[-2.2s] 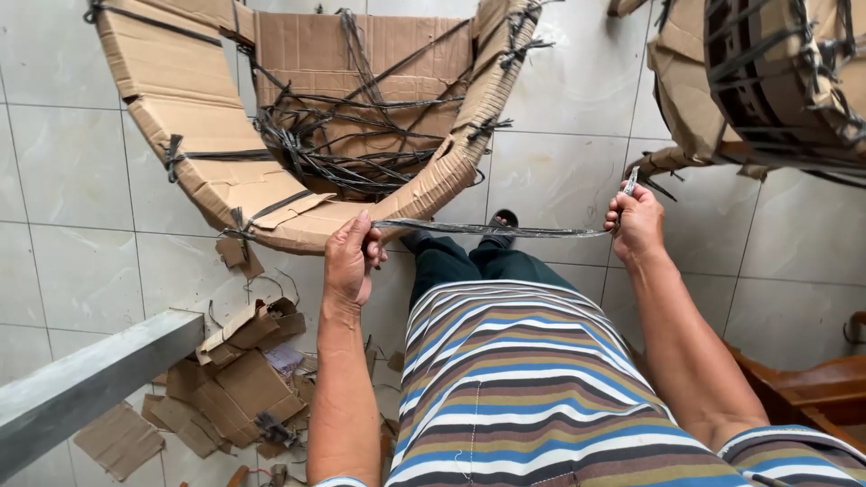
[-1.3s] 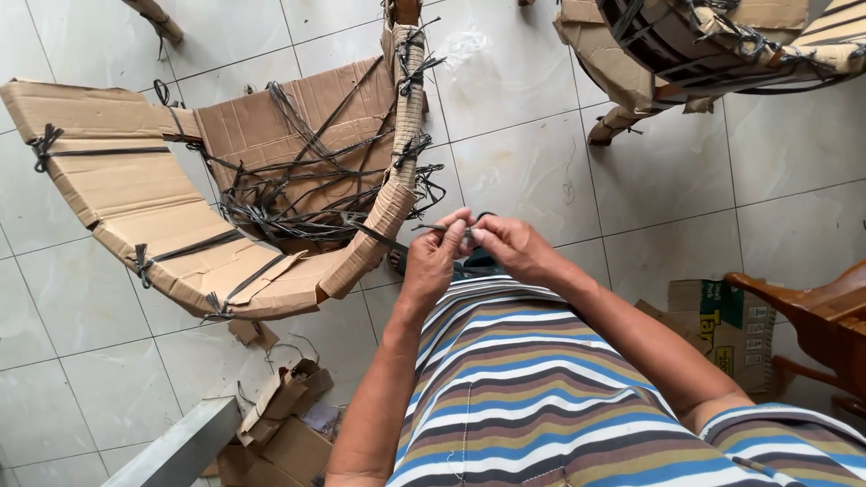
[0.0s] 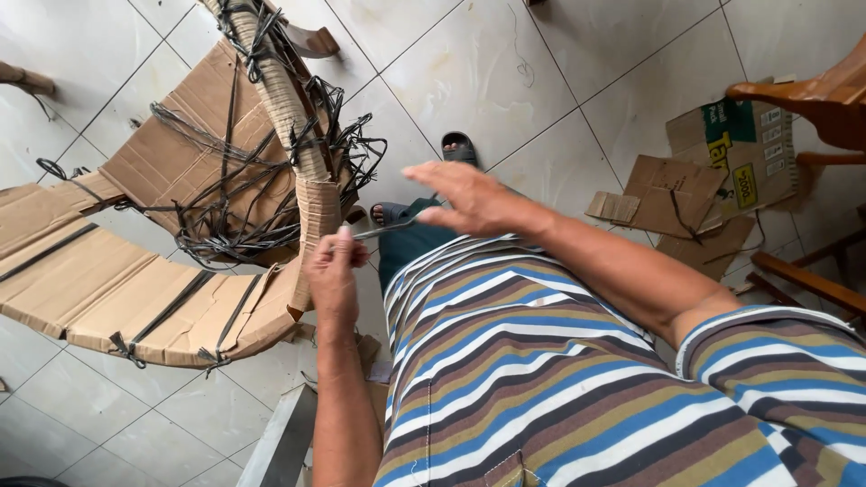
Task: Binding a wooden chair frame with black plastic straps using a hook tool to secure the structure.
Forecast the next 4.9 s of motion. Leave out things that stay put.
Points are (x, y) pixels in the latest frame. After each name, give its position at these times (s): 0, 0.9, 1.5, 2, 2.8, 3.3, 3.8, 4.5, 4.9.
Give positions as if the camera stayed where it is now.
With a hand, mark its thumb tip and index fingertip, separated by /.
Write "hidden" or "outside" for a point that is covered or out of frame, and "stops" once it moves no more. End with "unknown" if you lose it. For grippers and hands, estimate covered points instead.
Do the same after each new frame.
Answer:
black plastic strap: (386, 229) (407, 211) (366, 193) (337, 181) (347, 217) (324, 237) (297, 233) (284, 221) (291, 224)
left hand: (343, 230)/(356, 245) (306, 213)/(320, 208) (318, 194)/(337, 195) (333, 183)/(342, 189) (283, 223)/(291, 223) (294, 235)/(296, 243) (314, 239)/(320, 240) (281, 219)/(301, 228) (282, 217)/(298, 215)
right hand: (418, 217)/(406, 176) (415, 188)/(411, 187) (387, 204)/(387, 208) (384, 217)/(385, 220) (361, 214)/(358, 221) (338, 234)/(339, 243) (287, 243)/(303, 248) (279, 211)/(290, 217) (288, 213)/(305, 223)

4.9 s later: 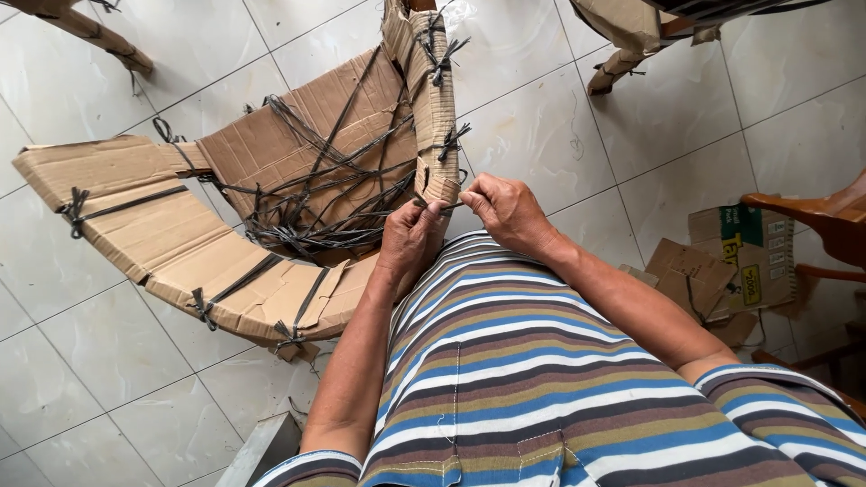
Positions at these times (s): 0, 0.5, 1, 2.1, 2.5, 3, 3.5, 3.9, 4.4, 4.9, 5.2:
black plastic strap: (449, 206) (462, 211) (445, 215) (430, 218) (425, 209) (427, 228) (411, 214) (423, 225) (448, 230) (441, 227) (414, 213)
left hand: (438, 200)/(447, 202) (442, 208)/(441, 218) (445, 208)/(445, 220) (428, 196)/(429, 210) (432, 205)/(430, 211) (433, 245)/(428, 228) (433, 226)/(425, 237) (418, 237)/(409, 239) (433, 222)/(440, 225) (445, 234)/(446, 222) (433, 224)/(436, 227)
right hand: (463, 192)/(470, 205) (500, 198)/(499, 210) (463, 208)/(452, 178) (427, 224)/(427, 211) (435, 231)/(434, 233) (433, 229)/(433, 232) (430, 227)/(430, 228) (453, 221)/(456, 224) (481, 234)/(485, 241) (438, 237)/(448, 241) (443, 190)/(436, 186)

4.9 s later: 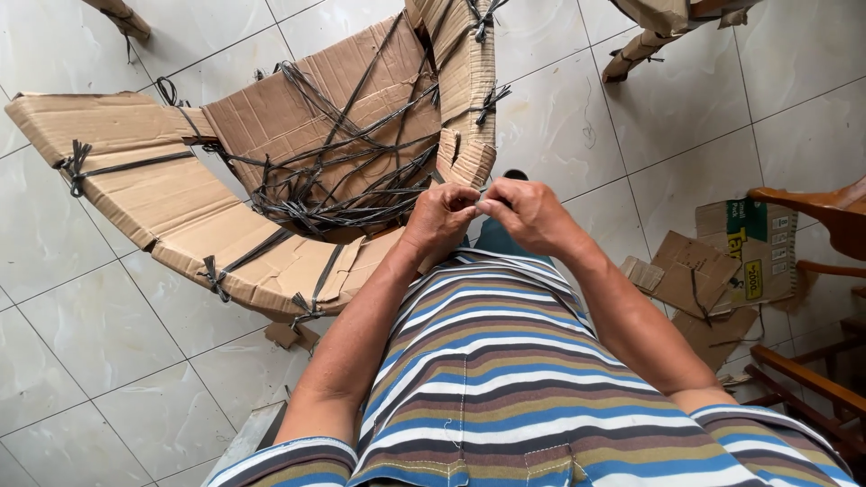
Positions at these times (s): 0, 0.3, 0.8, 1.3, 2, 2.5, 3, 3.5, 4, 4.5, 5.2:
cardboard-wrapped wooden chair with curved back: (311, 183) (311, 183) (311, 183) (311, 183) (311, 183) (311, 183) (311, 183) (311, 183) (308, 178) (318, 175) (340, 186)
black plastic strap: (479, 196) (448, 182) (449, 184) (449, 179) (459, 191) (464, 180) (462, 186) (464, 201) (452, 193) stops
left hand: (477, 206)/(479, 193) (467, 194)/(469, 198) (483, 188)/(479, 195) (462, 189)/(456, 171) (463, 205)/(454, 160) (462, 198)/(459, 170) (467, 208)/(462, 202) (453, 208)/(448, 212) (433, 264)/(417, 245) (411, 244)/(405, 253) (419, 253)/(406, 250)
right hand: (481, 203)/(490, 209) (489, 152)/(479, 150) (474, 187)/(474, 194) (469, 195)/(469, 188) (466, 198)/(461, 195) (471, 196)/(470, 205) (470, 198)/(469, 203) (481, 188)/(487, 197) (525, 197)/(527, 204) (553, 191)/(554, 197) (583, 180)/(587, 186)

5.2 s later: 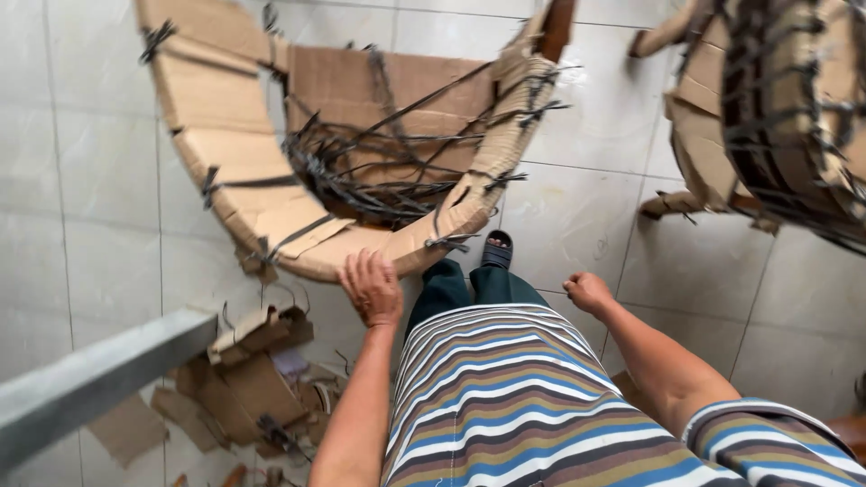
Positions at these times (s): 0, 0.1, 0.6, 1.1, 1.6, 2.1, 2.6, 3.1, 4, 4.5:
cardboard-wrapped wooden chair with curved back: (359, 169) (364, 174) (362, 176) (374, 176) (383, 175) (376, 168) (299, 140) (310, 129) (294, 152) (294, 152)
black plastic strap: hidden hidden hidden hidden hidden hidden hidden (328, 189) (231, 96) (175, 135)
left hand: (388, 261)/(379, 252) (401, 272)/(383, 257) (410, 308)/(390, 263) (283, 399)/(281, 394) (278, 394)/(286, 387) (176, 263)/(186, 258) (198, 132)/(172, 114) (209, 136)/(174, 115) (148, 122)/(146, 100) (138, 147)/(173, 159)
right hand: (563, 282)/(565, 290) (561, 263)/(561, 268) (475, 202)/(500, 198) (477, 194)/(497, 201) (490, 193)/(513, 198) (483, 200)/(511, 207) (347, 162)/(349, 161) (322, 194)/(334, 190) (233, 86)/(230, 89) (146, 156)/(146, 164)

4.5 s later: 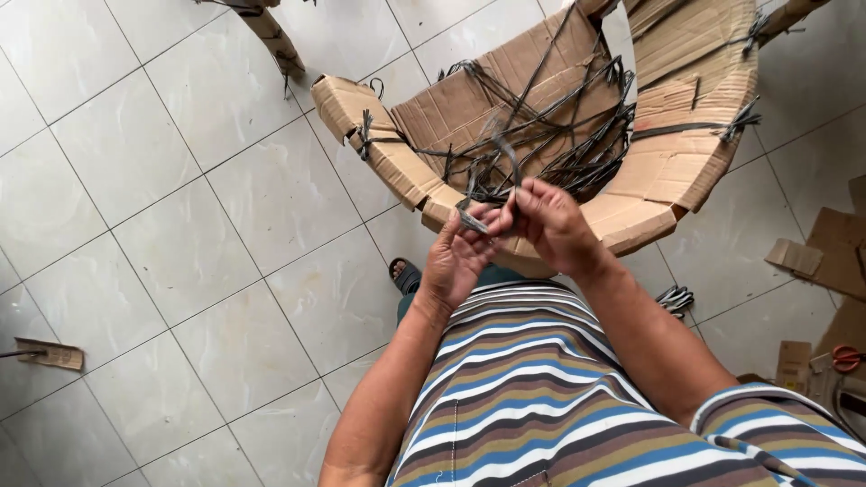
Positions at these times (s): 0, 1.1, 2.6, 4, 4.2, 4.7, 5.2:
black plastic strap: (509, 162) (497, 191) (440, 222) (442, 263) (441, 238) (466, 223) (444, 208)
left hand: (456, 212)/(485, 205) (356, 209)/(378, 208) (399, 233)/(402, 232) (413, 244)/(420, 246) (422, 236)/(426, 238) (436, 213)/(428, 189) (434, 225)/(442, 227)
right hand: (516, 189)/(510, 202) (644, 140)/(641, 145) (472, 210)/(475, 217) (448, 187)/(445, 190) (427, 192)/(428, 192) (433, 214)/(437, 215) (468, 204)/(474, 207)

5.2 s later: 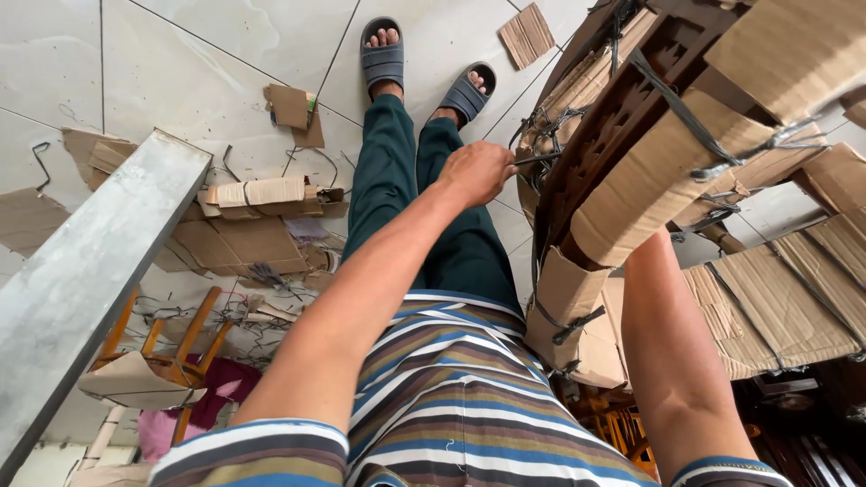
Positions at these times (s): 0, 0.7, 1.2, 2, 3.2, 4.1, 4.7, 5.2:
black plastic strap: (536, 160) (514, 196) (599, 293) hidden (644, 256) (650, 265) (646, 253) (612, 255)
left hand: (513, 169)/(510, 173) (466, 236)/(460, 248) (576, 321)/(557, 327) (732, 371)/(692, 365) (630, 265)/(624, 266) (617, 241)/(615, 245) (650, 229)/(625, 240) (630, 222)/(618, 252)
right hand: (556, 194)/(551, 195) (604, 208)/(594, 208) (653, 267)/(628, 265) (624, 259)/(623, 258) (662, 271)/(656, 271) (688, 308)/(701, 290) (654, 275)/(677, 267) (625, 273)/(631, 265)

